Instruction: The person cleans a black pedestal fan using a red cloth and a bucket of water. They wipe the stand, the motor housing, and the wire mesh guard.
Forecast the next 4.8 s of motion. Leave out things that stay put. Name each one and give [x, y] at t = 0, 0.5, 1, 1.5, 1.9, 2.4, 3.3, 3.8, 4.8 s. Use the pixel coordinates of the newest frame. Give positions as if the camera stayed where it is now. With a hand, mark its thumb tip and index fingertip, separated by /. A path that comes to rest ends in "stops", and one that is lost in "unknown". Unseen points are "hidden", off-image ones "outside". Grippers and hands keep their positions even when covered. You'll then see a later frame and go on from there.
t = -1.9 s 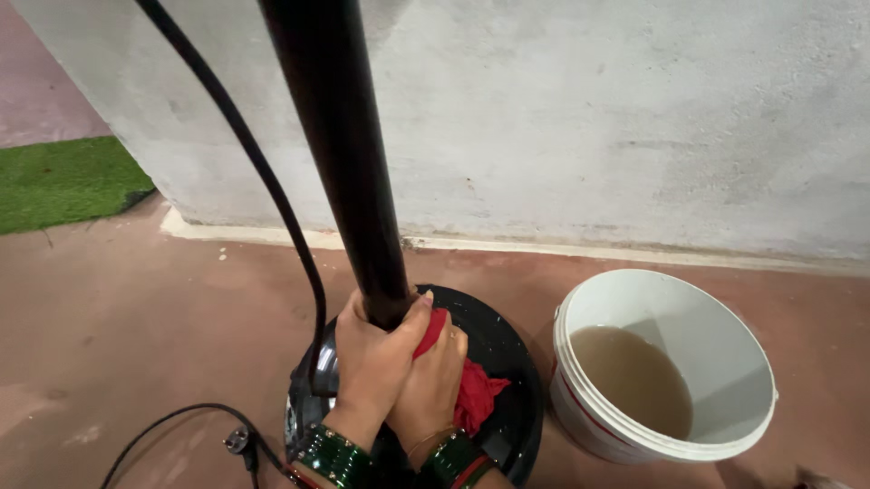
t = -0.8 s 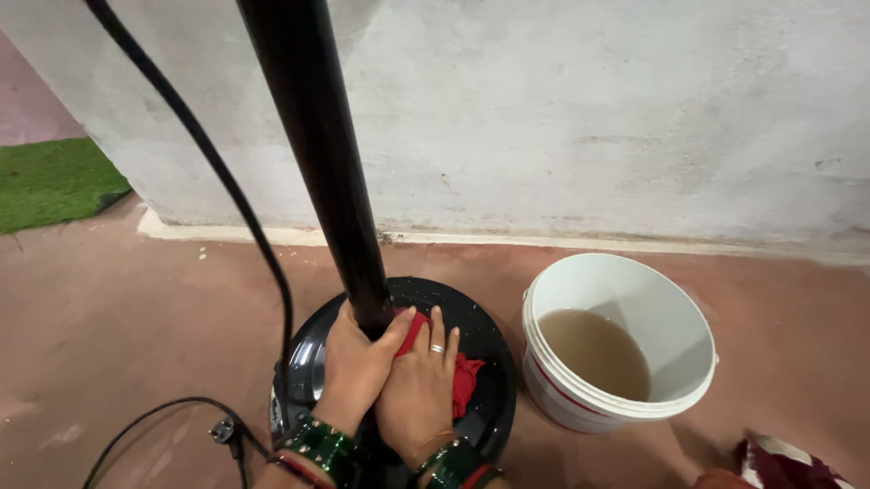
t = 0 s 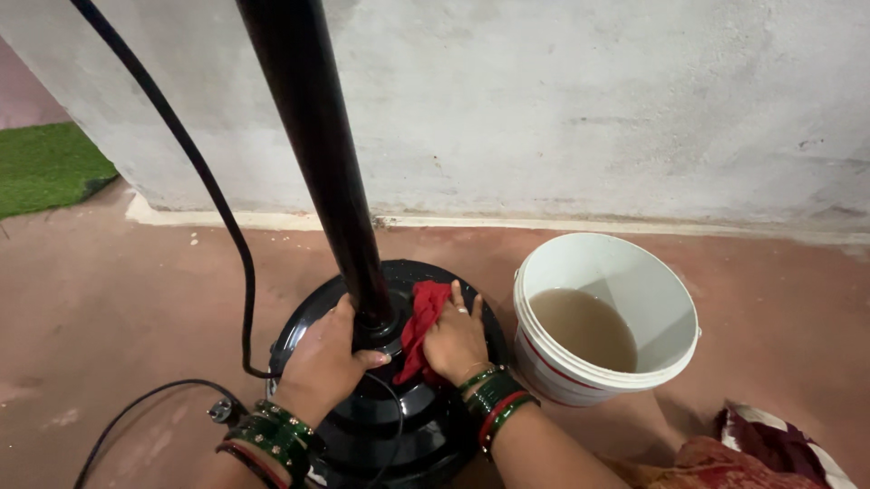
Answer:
red cloth: [421, 321] [384, 311] [385, 279] [380, 86] [353, 33] outside hidden hidden hidden
black pedestal fan: [333, 177] [312, 171] [334, 129] outside outside hidden hidden hidden hidden
left hand: [382, 358]/[360, 304] [366, 313]/[364, 289] [349, 233]/[378, 255] [385, 220]/[408, 195] [416, 264]/[384, 202] unknown
right hand: [434, 325]/[437, 318] [376, 315]/[374, 291] [374, 241]/[366, 197] outside/[343, 26] outside outside unknown

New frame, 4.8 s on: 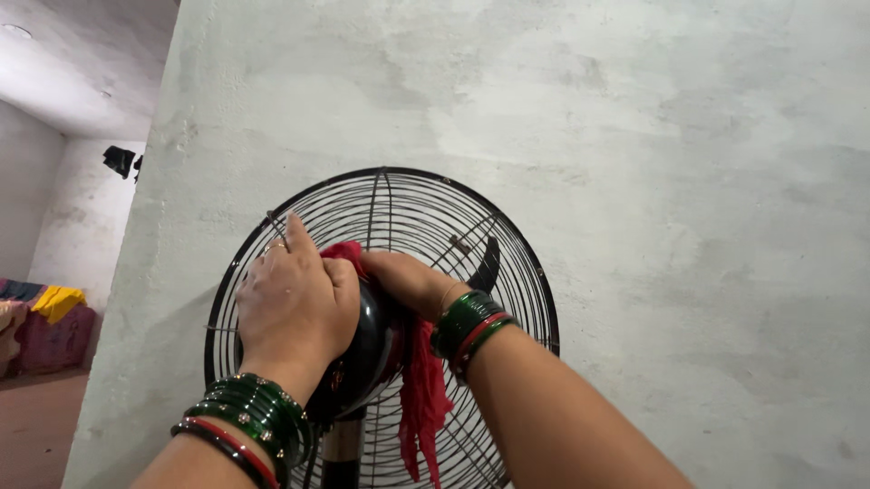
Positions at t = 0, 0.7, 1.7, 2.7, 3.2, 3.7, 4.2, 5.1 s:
red cloth: [421, 374] [422, 392] [411, 321] [415, 340] [417, 394] [459, 396] [462, 371] [435, 412]
black pedestal fan: [374, 337] [382, 331] [382, 328] [383, 329] [395, 326] [383, 321] [374, 323] [372, 322]
left hand: [328, 263]/[281, 219] [335, 258]/[313, 257] [342, 250]/[323, 261] [343, 257]/[326, 265] [381, 281]/[371, 256] [376, 472]/[380, 410] [361, 477]/[324, 461] [363, 473]/[322, 451]
right hand: [351, 256]/[334, 279] [395, 272]/[371, 292] [411, 301]/[390, 274] [404, 351]/[398, 308] [413, 430]/[410, 400] [450, 453]/[455, 431] [453, 421]/[455, 414] [413, 457]/[444, 410]

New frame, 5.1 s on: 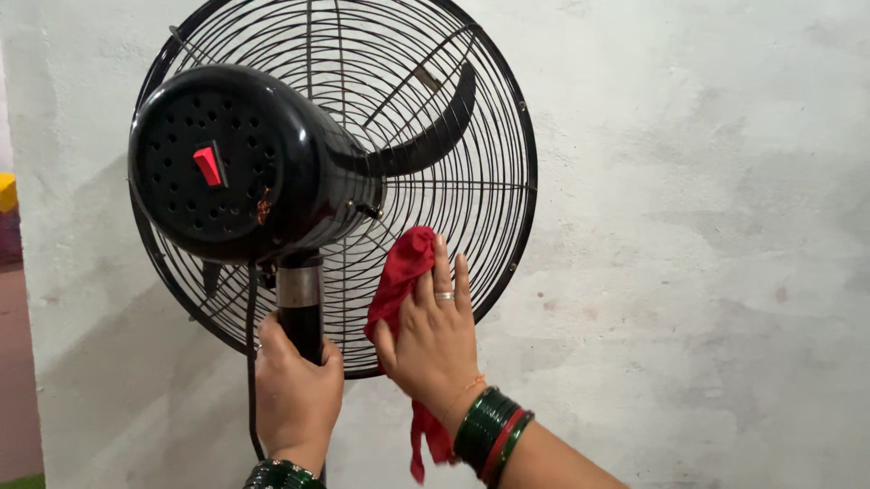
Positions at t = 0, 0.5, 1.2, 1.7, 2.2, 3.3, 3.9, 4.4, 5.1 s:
red cloth: [404, 278] [377, 282] [340, 287] [338, 312] [355, 317] [376, 339] [378, 343] [406, 340] [389, 364]
right hand: [379, 323]/[413, 277] [362, 324]/[384, 281] [335, 343]/[345, 307] [324, 370]/[324, 324] [336, 373]/[353, 324] [351, 377]/[368, 335] [355, 379]/[374, 350] [385, 376]/[402, 331] [368, 404]/[385, 362]

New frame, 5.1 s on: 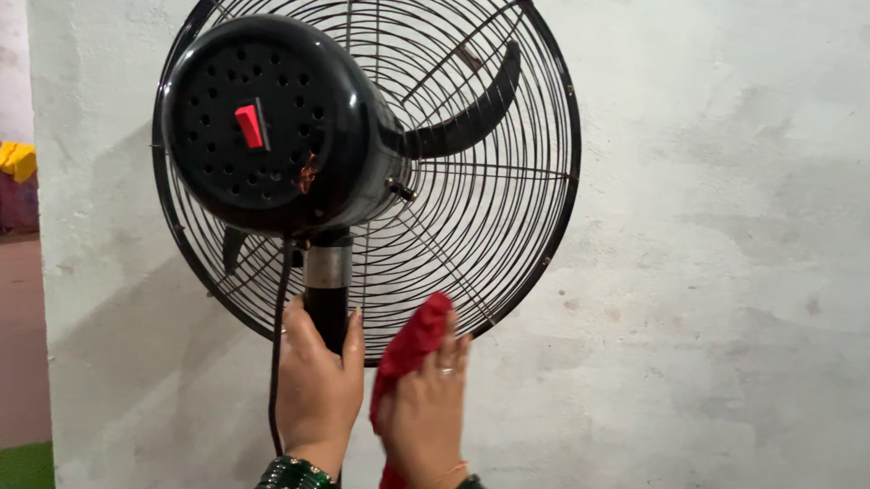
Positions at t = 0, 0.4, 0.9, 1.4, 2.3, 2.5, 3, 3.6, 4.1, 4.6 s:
red cloth: [412, 346] [415, 362] [397, 357] [321, 351] [239, 281] [236, 261] [214, 231] [194, 315] [200, 251] [230, 291]
black pedestal fan: [360, 152] [358, 149] [356, 161] [359, 153] [375, 151] [376, 149] [379, 141] [377, 148] stops
left hand: [358, 316]/[298, 297] [358, 318]/[298, 299] [357, 318]/[298, 301] [314, 372]/[295, 346] [216, 222]/[178, 192] [246, 280]/[228, 238] [234, 267]/[226, 219] [242, 245]/[239, 194] [202, 268]/[187, 215] [264, 310]/[293, 258]
right hand: [389, 385]/[407, 344] [408, 394]/[422, 364] [382, 399]/[393, 346] [327, 365]/[306, 340] [309, 282]/[354, 248] [309, 288]/[348, 250] [308, 285]/[354, 245] [306, 289]/[350, 251] [306, 292]/[353, 249] [308, 294]/[357, 249]

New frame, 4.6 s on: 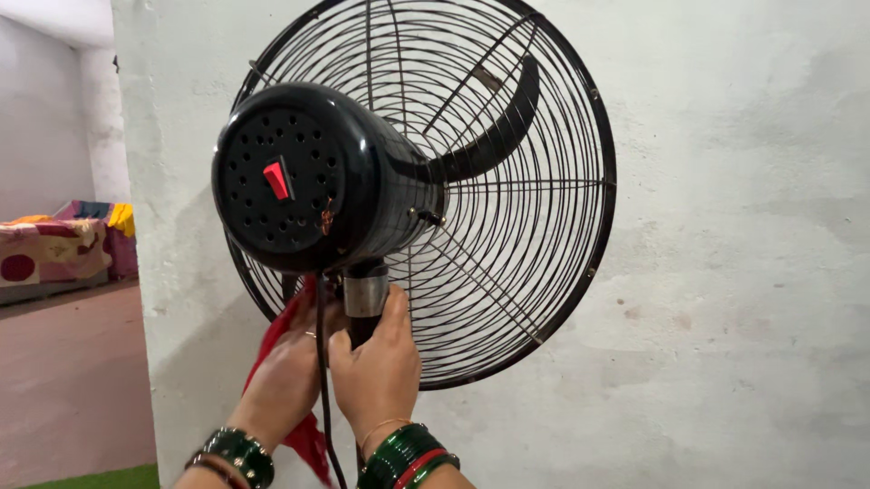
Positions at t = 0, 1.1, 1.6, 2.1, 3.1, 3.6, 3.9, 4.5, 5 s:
red cloth: [283, 333] [244, 414] [325, 302] [299, 299] [299, 374] [291, 396] [262, 386] [236, 353] [206, 346]
black pedestal fan: [394, 187] [391, 186] [393, 185] [392, 189] [400, 184] [405, 186] [411, 192] [425, 181] [431, 177]
left hand: [315, 348]/[335, 298] [326, 373]/[342, 323] [332, 366]/[324, 319] [341, 368]/[328, 328] [262, 316]/[241, 249] [271, 325]/[285, 253] [246, 300]/[255, 224] [205, 262]/[214, 170] [198, 240]/[195, 154]
right hand: [345, 332]/[388, 285] [342, 333]/[385, 284] [344, 333]/[389, 284] [340, 336]/[384, 288] [343, 332]/[388, 283] [340, 331]/[365, 309] [346, 331]/[360, 318] [365, 335]/[370, 321] [368, 346]/[379, 338]

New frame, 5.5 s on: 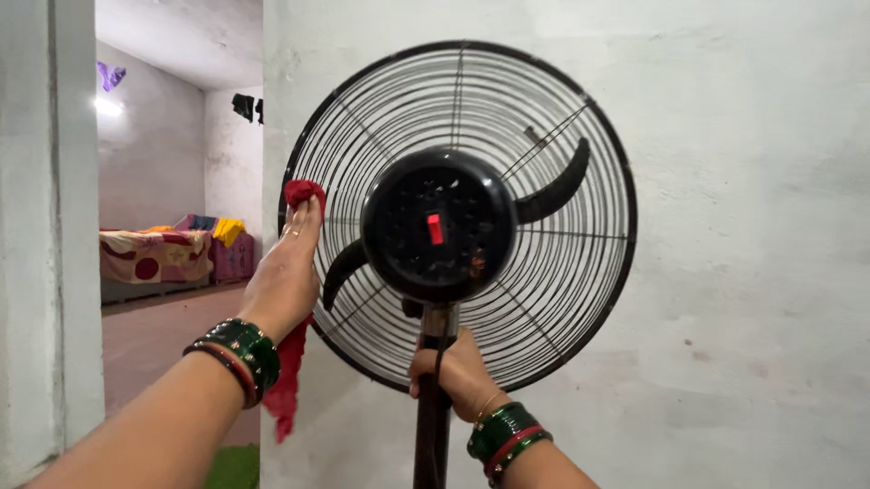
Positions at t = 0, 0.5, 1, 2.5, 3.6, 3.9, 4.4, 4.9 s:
red cloth: [288, 360] [284, 363] [307, 369] [348, 183] [264, 310] [343, 109] [316, 176] [328, 137]
black pedestal fan: [454, 220] [435, 228] [443, 231] [436, 235] [442, 240] [444, 238] [442, 239] [434, 238]
left hand: [301, 263]/[311, 198] [290, 272]/[304, 208] [325, 261]/[341, 199] [346, 246]/[365, 181] [269, 186]/[291, 121] [335, 162]/[365, 112] [311, 236]/[337, 186] [324, 191]/[350, 144]
right hand: [410, 366]/[418, 356] [414, 368]/[419, 352] [453, 366]/[450, 350] [442, 360]/[464, 353] [442, 369]/[470, 354] [446, 369]/[476, 352] [443, 369]/[471, 354] [441, 372]/[467, 355]

